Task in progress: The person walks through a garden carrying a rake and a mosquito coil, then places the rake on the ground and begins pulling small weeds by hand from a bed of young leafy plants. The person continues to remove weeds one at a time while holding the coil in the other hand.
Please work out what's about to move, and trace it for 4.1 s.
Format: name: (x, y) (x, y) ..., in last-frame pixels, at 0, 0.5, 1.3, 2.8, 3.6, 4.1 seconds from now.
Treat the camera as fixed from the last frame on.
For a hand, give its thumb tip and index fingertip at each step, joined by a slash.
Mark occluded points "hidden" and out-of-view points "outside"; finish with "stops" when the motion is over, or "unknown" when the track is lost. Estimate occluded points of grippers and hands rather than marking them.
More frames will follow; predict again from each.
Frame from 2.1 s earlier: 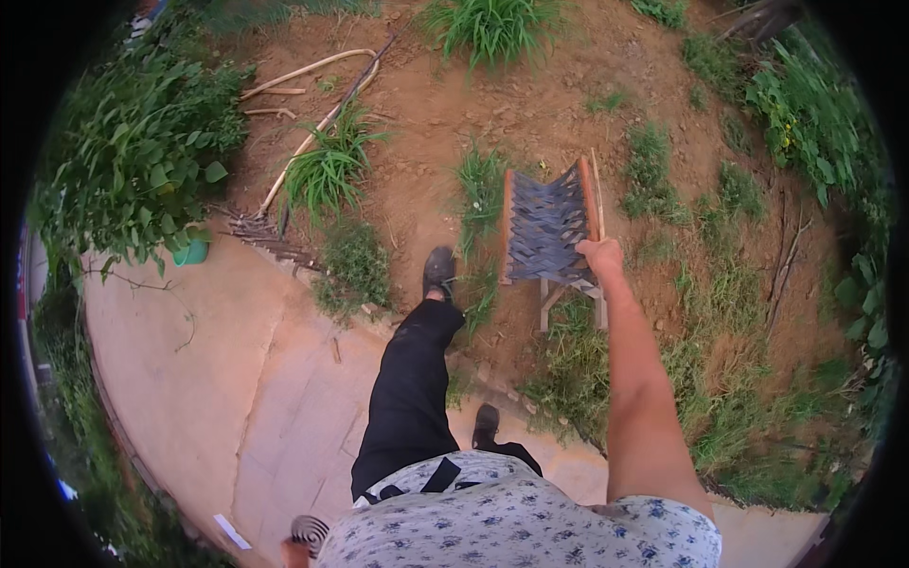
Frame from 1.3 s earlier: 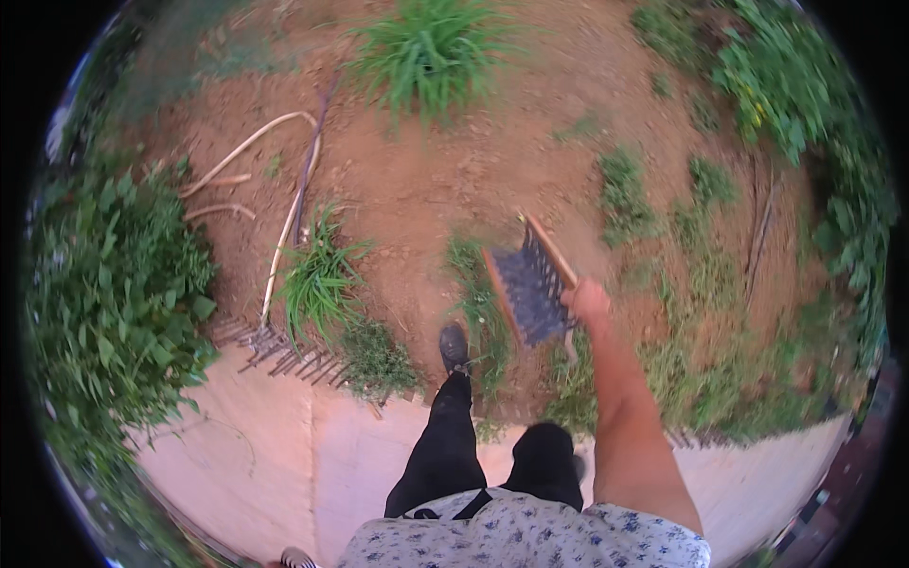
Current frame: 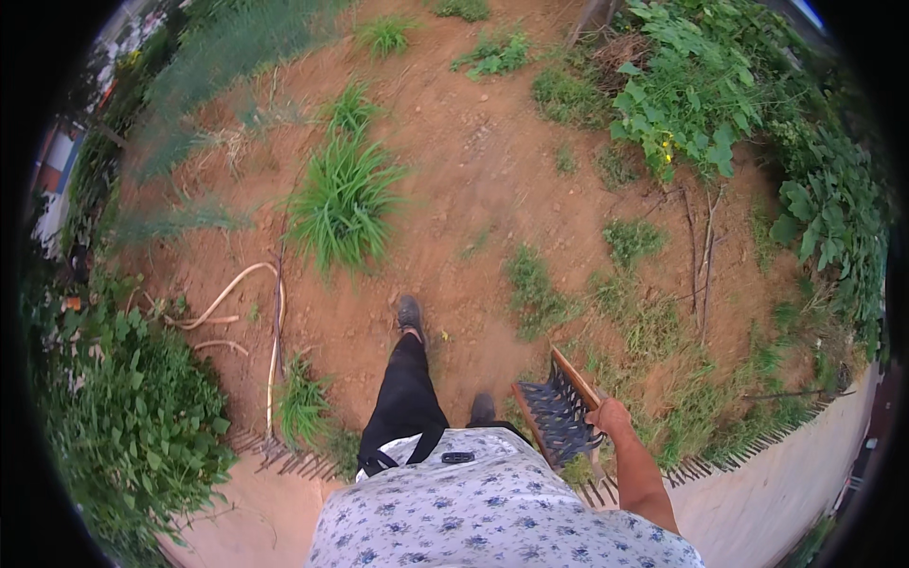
wooden folding stool with woven seat: (560, 412) (577, 335) (560, 139) (488, 11) outside outside
black spiral mosquito coil: hidden (288, 353) (316, 248) (315, 69) (349, 6) (354, 5)
flat pointed wooden stick: hidden hidden (585, 125) (523, 4) outside outside
left hand: (345, 505)/(345, 507) (277, 358)/(278, 359) (313, 252)/(312, 262) (313, 68)/(314, 70) (346, 5)/(344, 8) (353, 3)/(352, 4)
right hand: (588, 420)/(601, 414) (597, 355)/(615, 363) (586, 143)/(597, 149) (502, 7)/(511, 11) outside outside

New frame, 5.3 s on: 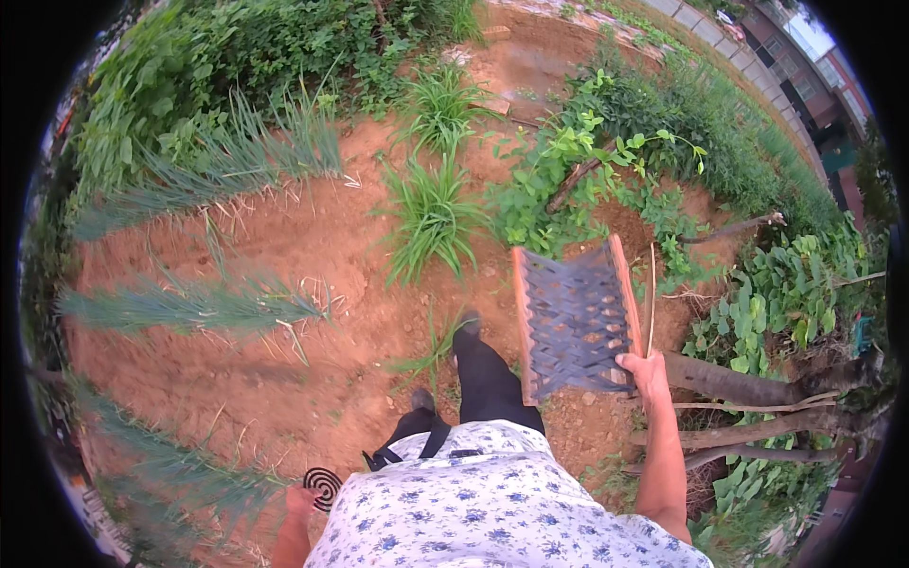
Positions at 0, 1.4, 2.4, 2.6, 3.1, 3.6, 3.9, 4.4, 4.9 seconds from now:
wooden folding stool with woven seat: (575, 319) (575, 51) (563, 23) (567, 13) (564, 20) (548, 13) (540, 4) outside outside
black spiral mosquito coil: (321, 488) (317, 282) (387, 129) (413, 80) (399, 18) (404, 12) (399, 7) outside outside
flat pointed wooden stick: (652, 301) (619, 46) (595, 17) (596, 6) (579, 13) (565, 8) (559, 3) outside outside
left hand: (318, 492)/(314, 493) (313, 280)/(307, 284) (384, 126)/(380, 130) (411, 79)/(410, 80) (397, 16)/(397, 18) (401, 10)/(401, 11) (399, 6)/(398, 7) outside outside
right hand: (621, 357)/(625, 351) (590, 66)/(597, 72) (587, 26)/(590, 30) (587, 15)/(589, 19) (576, 16)/(582, 20) (563, 9)/(571, 14) (555, 2)/(562, 8) outside/(559, 2) outside

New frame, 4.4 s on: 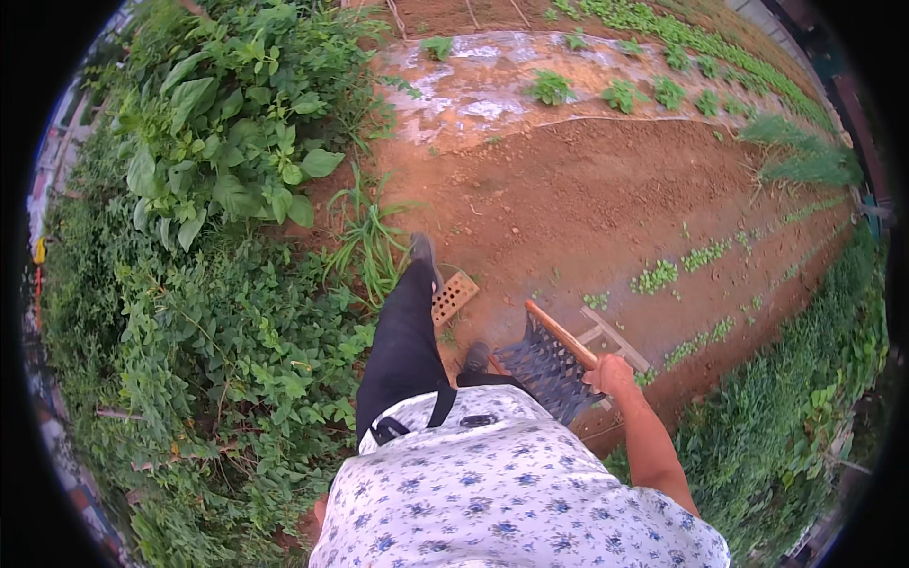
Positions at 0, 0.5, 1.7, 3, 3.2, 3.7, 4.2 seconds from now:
wooden folding stool with woven seat: (554, 364) (553, 285) (498, 105) (435, 7) outside outside outside
black spiral mosquito coil: (324, 450) (310, 375) outside outside outside stops
flat pointed wooden stick: (605, 331) (606, 270) (539, 94) outside outside outside hidden
left hand: (339, 493)/(339, 494) (307, 374)/(305, 376) outside outside stops
right hand: (589, 380)/(599, 372) (590, 309)/(608, 307) (528, 109)/(541, 114) outside/(463, 2) outside outside outside

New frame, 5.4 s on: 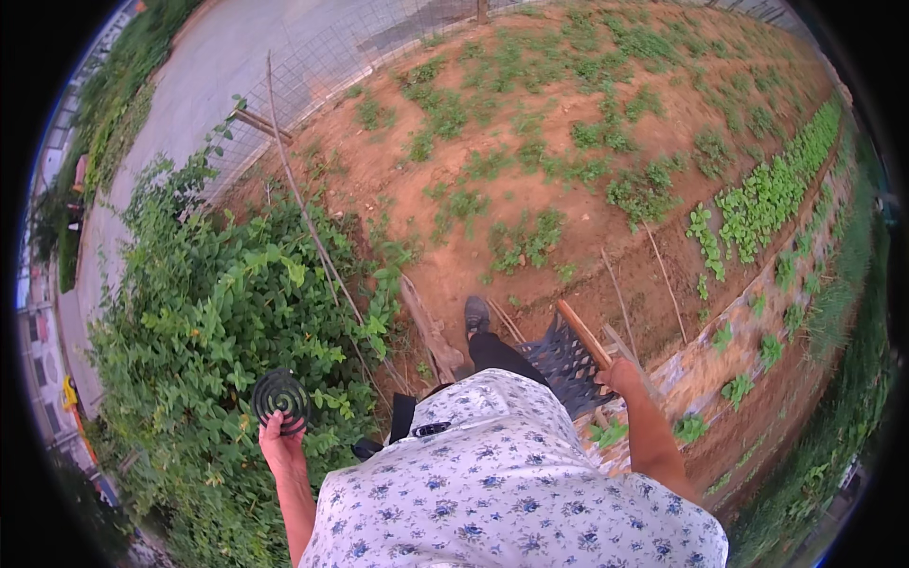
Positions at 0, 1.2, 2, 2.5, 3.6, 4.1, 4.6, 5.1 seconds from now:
wooden folding stool with woven seat: (567, 364) (550, 344) (588, 275) (615, 259) (657, 198) (682, 183) (720, 158) (704, 102)
black spiral mosquito coil: (280, 402) (282, 221) (393, 82) (516, 19) outside outside (704, 13) (770, 65)
left hand: (278, 417)/(276, 411) (273, 226)/(275, 226) (383, 82)/(381, 83) (509, 14)/(506, 15) outside outside (705, 8)/(701, 8) (769, 60)/(769, 61)
right hand: (599, 382)/(611, 373) (564, 370)/(582, 378) (595, 295)/(606, 306) (625, 280)/(631, 291) (669, 204)/(674, 234) (692, 192)/(693, 210) (727, 164)/(727, 182) (709, 93)/(706, 104)

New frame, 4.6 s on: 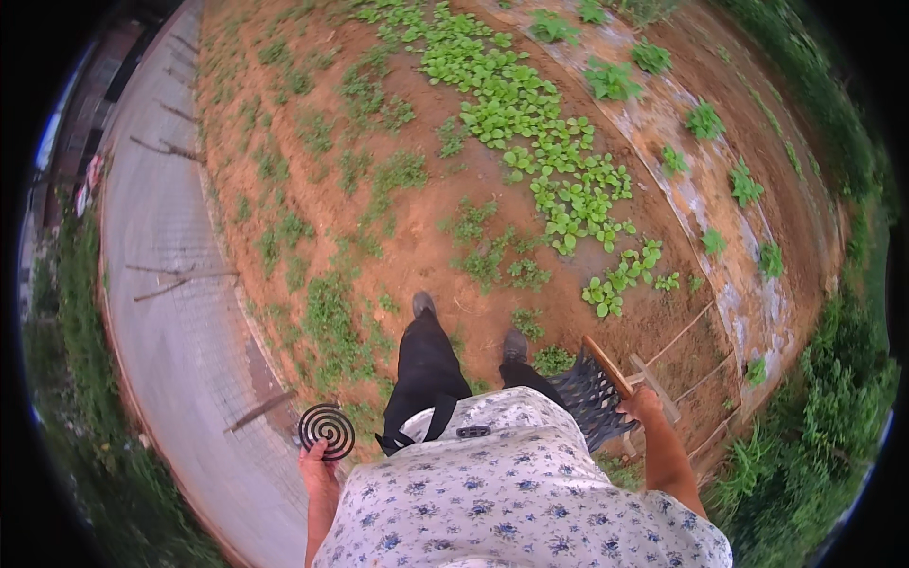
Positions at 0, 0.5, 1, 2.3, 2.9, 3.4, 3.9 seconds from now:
wooden folding stool with woven seat: (596, 395) (544, 464) (445, 487) (527, 404) (497, 223) (438, 168) (400, 142)
black spiral mosquito coil: (325, 432) (310, 189) (370, 171) (460, 188) (389, 179) (414, 190) (414, 203)
flat pointed wooden stick: hidden hidden hidden (568, 372) (531, 162) (458, 98) (401, 77)
left hand: (318, 439)/(319, 438) (299, 195)/(300, 194) (360, 168)/(361, 165) (454, 188)/(452, 189) (382, 180)/(382, 184) (409, 192)/(409, 194) (408, 206)/(411, 208)
right hand: (619, 413)/(634, 400) (546, 481)/(561, 480) (463, 485)/(468, 481) (535, 424)/(545, 427) (520, 203)/(529, 202) (443, 130)/(448, 131) (390, 105)/(393, 106)

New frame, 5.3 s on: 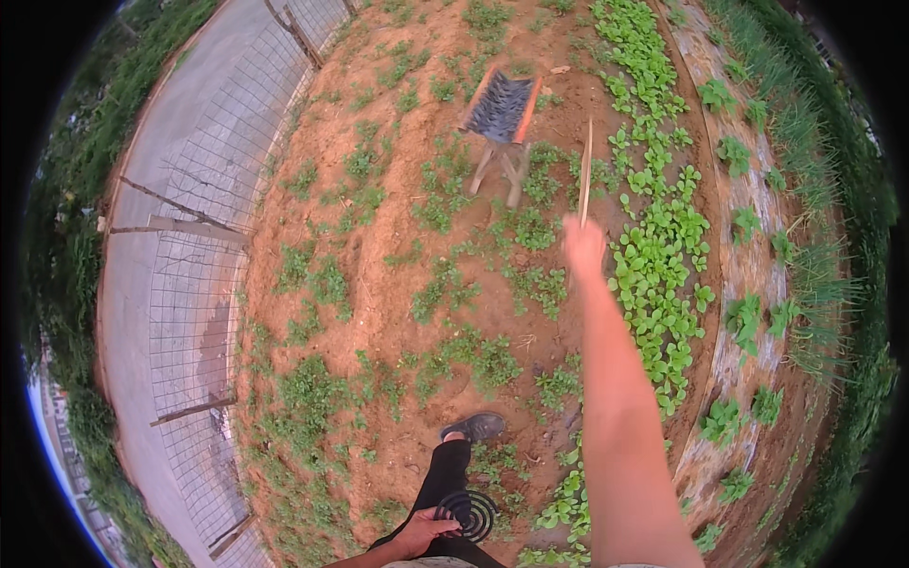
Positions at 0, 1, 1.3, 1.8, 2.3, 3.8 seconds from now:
black spiral mosquito coil: (464, 517) (515, 505) (527, 528) (510, 532) (506, 516) (501, 517)
flat pointed wooden stick: (585, 177) (561, 506) (525, 529) (507, 501) (502, 495) (502, 495)
left hand: (455, 521)/(453, 521) (504, 508)/(507, 504) (518, 530)/(521, 526) (504, 533)/(509, 527) (499, 519)/(504, 513) (495, 520)/(500, 513)
right hand: (568, 219)/(572, 232) (542, 519)/(531, 520) (512, 539)/(499, 538) (481, 532)/(477, 527) (553, 517)/(553, 512) (564, 486)/(563, 487)

